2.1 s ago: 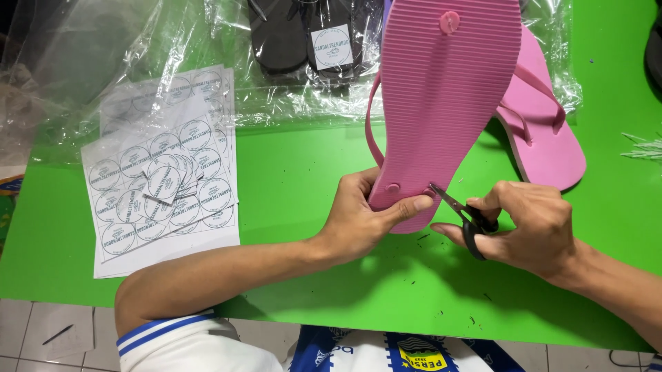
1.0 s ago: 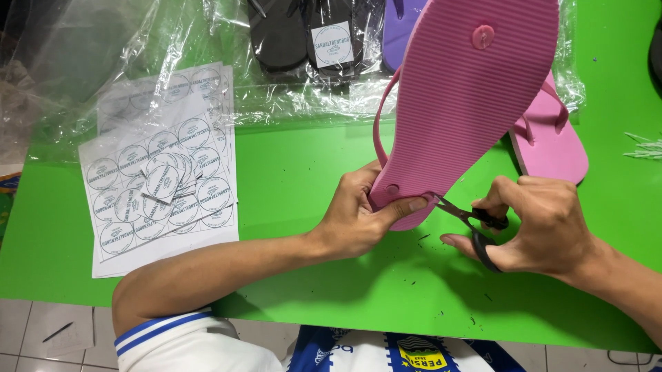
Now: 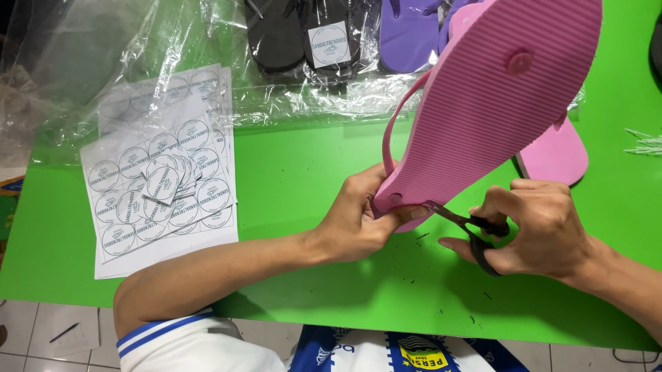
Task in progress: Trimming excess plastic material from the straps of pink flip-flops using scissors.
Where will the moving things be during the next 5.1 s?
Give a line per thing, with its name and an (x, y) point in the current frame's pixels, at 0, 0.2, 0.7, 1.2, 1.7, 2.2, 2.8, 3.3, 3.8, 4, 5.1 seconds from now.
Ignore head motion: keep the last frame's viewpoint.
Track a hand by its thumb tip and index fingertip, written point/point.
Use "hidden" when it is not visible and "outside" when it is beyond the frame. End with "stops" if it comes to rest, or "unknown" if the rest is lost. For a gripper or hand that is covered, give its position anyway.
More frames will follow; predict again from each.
pink flip-flop: (478, 119) (483, 117) (494, 119) (470, 112) (427, 109) (465, 101) (451, 102) (460, 102) (379, 197) (363, 212) (325, 211)
pink flip-flop: (552, 150) (552, 150) (552, 150) (552, 150) (552, 150) (552, 150) (552, 150) (552, 150) (552, 150) (522, 103) (534, 97)
black-handled scissors: (467, 224) (466, 222) (464, 223) (469, 225) (464, 226) (465, 214) (492, 204) (517, 184) (554, 158) (525, 155) (579, 84)
left hand: (418, 210)/(424, 184) (414, 211)/(425, 180) (416, 214)/(421, 200) (422, 211)/(427, 179) (420, 201)/(428, 189) (427, 206)/(421, 159) (414, 183)/(408, 149) (334, 136)/(410, 131) (338, 258)/(348, 179) (346, 265)/(338, 195) (341, 254)/(300, 174)
right hand: (446, 247)/(487, 220) (446, 243)/(496, 224) (444, 244)/(491, 217) (443, 247)/(488, 221) (441, 251)/(488, 227) (447, 236)/(481, 206) (464, 212)/(500, 175) (536, 189)/(532, 148) (524, 186)/(565, 132) (501, 188)/(534, 132) (536, 115)/(604, 59)

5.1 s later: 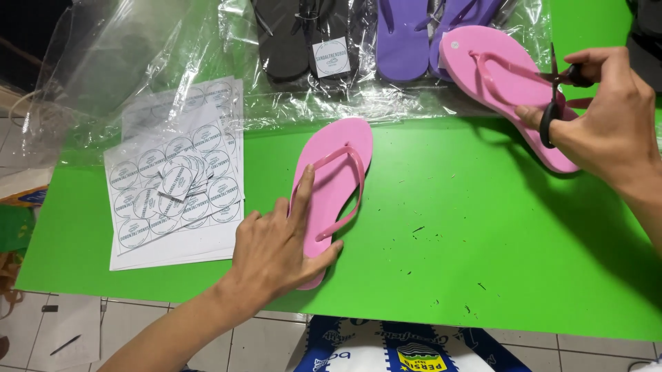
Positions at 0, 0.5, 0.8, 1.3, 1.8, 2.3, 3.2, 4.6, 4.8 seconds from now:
pink flip-flop: (328, 198) (322, 182) stops
pink flip-flop: (512, 93) (506, 127) (471, 164) (468, 167) (445, 139) (447, 136) (442, 184) (414, 207) (414, 215)
black-handled scissors: (555, 85) (535, 124) (506, 186) (535, 164) (509, 167) (528, 158) (520, 156) (522, 155) (493, 170)
left hand: (342, 243)/(306, 166) (372, 216)/(344, 140) (413, 122)/(401, 95) (433, 129)/(440, 120) (405, 105)/(413, 94) (405, 105)/(415, 99) (430, 141)/(441, 139) (427, 139)/(444, 136) (433, 149)/(452, 148)
right hand: (520, 113)/(576, 62) (504, 151)/(542, 96) (472, 203)/(514, 148) (489, 177)/(532, 132) (475, 186)/(495, 147) (485, 175)/(501, 151) (476, 174)/(497, 150) (477, 166)/(501, 135) (455, 184)/(478, 147)

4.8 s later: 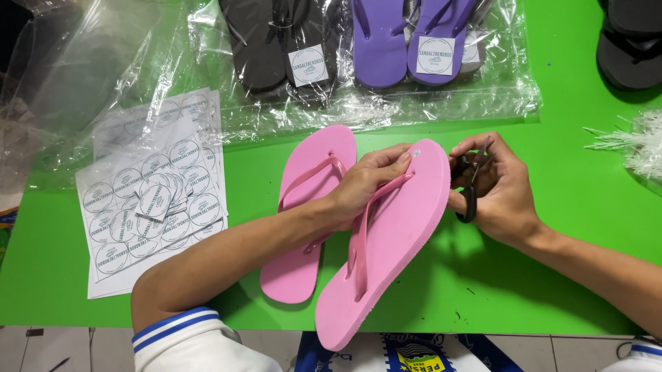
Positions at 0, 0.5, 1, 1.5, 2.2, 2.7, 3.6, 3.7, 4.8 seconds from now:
pink flip-flop: (391, 238) (381, 233) (381, 224) (392, 232) (384, 228) (382, 232) (382, 232) (382, 231) (372, 250)
black-handled scissors: (473, 178) (475, 177) (492, 173) (482, 176) (457, 178) (462, 178) (463, 169) (465, 168) (464, 179)
left hand: (412, 159)/(432, 156) (422, 202)/(440, 135) (399, 161)/(434, 124) (425, 176)/(432, 157) (412, 166)/(413, 156) (412, 171)/(414, 161) (411, 168)/(415, 156) (411, 168)/(416, 157) (418, 188)/(425, 186)
right hand: (436, 193)/(456, 155) (438, 186)/(460, 153) (448, 192)/(469, 153) (443, 194)/(466, 150) (444, 209)/(476, 173) (452, 189)/(488, 176) (450, 193)/(487, 158) (453, 188)/(488, 156) (476, 176)/(478, 159)

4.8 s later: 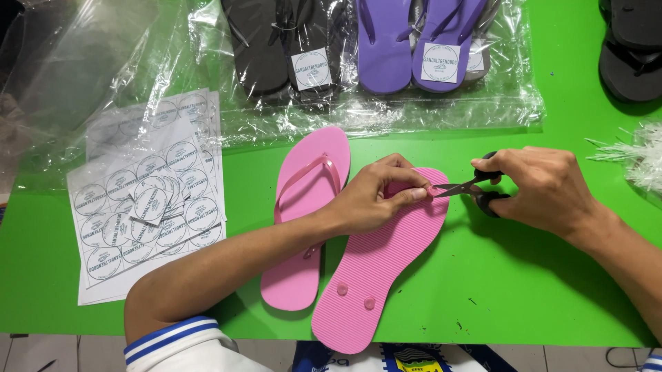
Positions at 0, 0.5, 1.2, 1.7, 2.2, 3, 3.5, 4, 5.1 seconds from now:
pink flip-flop: (376, 258) (377, 265) (376, 267) (376, 267) (376, 260) (393, 245) (395, 254) stops
black-handled scissors: (469, 187) (473, 199) (473, 201) (476, 200) (469, 196) (463, 184) stops
left hand: (424, 197)/(430, 194) (427, 210)/(434, 214) (429, 214)/(436, 219) (428, 214)/(434, 217) (427, 205)/(430, 201) (418, 178)/(415, 175) (421, 179)/(418, 179) stops
right hand: (480, 184)/(483, 167) (488, 200)/(483, 178) (485, 203)/(483, 181) (488, 195)/(488, 183) (484, 201)/(481, 172) (464, 191)/(494, 178) (473, 185)/(487, 177) stops

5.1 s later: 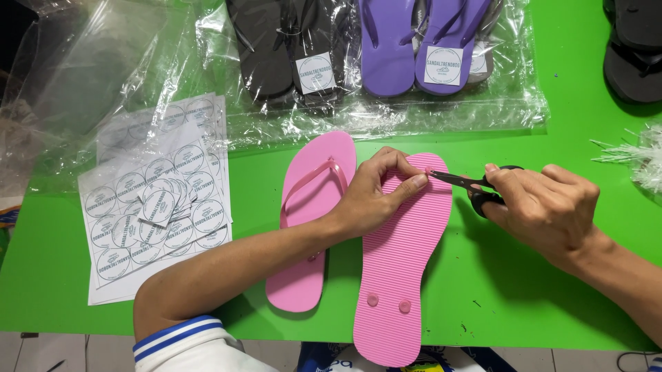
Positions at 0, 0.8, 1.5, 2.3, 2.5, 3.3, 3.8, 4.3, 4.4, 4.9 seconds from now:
right hand: (478, 186)/(495, 180) (478, 177)/(493, 173) (472, 176)/(492, 175) (481, 178)/(493, 180) (476, 182)/(500, 174) (469, 202)/(495, 183) (474, 196)/(500, 186) (468, 207)/(496, 188) (468, 204)/(499, 191) (476, 196)/(503, 177)

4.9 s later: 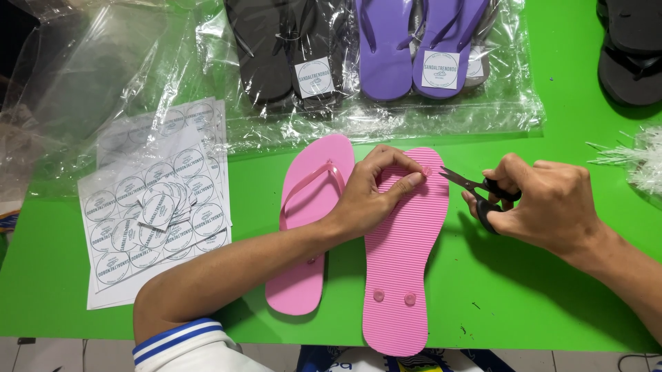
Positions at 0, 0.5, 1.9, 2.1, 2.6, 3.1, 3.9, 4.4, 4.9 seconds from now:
pink flip-flop: (399, 250) (404, 257) (404, 255) (414, 254) (429, 258) (434, 264) (440, 261) (445, 260) (446, 261)
black-handled scissors: (473, 187) (472, 180) (466, 184) (459, 189) (455, 186) (459, 183) stops
left hand: (421, 180)/(423, 178) (431, 192)/(424, 169) (423, 184)/(425, 176) (419, 177)/(421, 175) (422, 179)/(422, 184) (422, 188)/(427, 173) stops
right hand: (473, 198)/(499, 179) (443, 194)/(465, 162) (464, 195)/(486, 163) (470, 192)/(481, 176) (469, 182)/(480, 178) (464, 189)/(491, 185) (469, 179)/(485, 181) (474, 172)/(489, 182) (473, 173)/(489, 185)

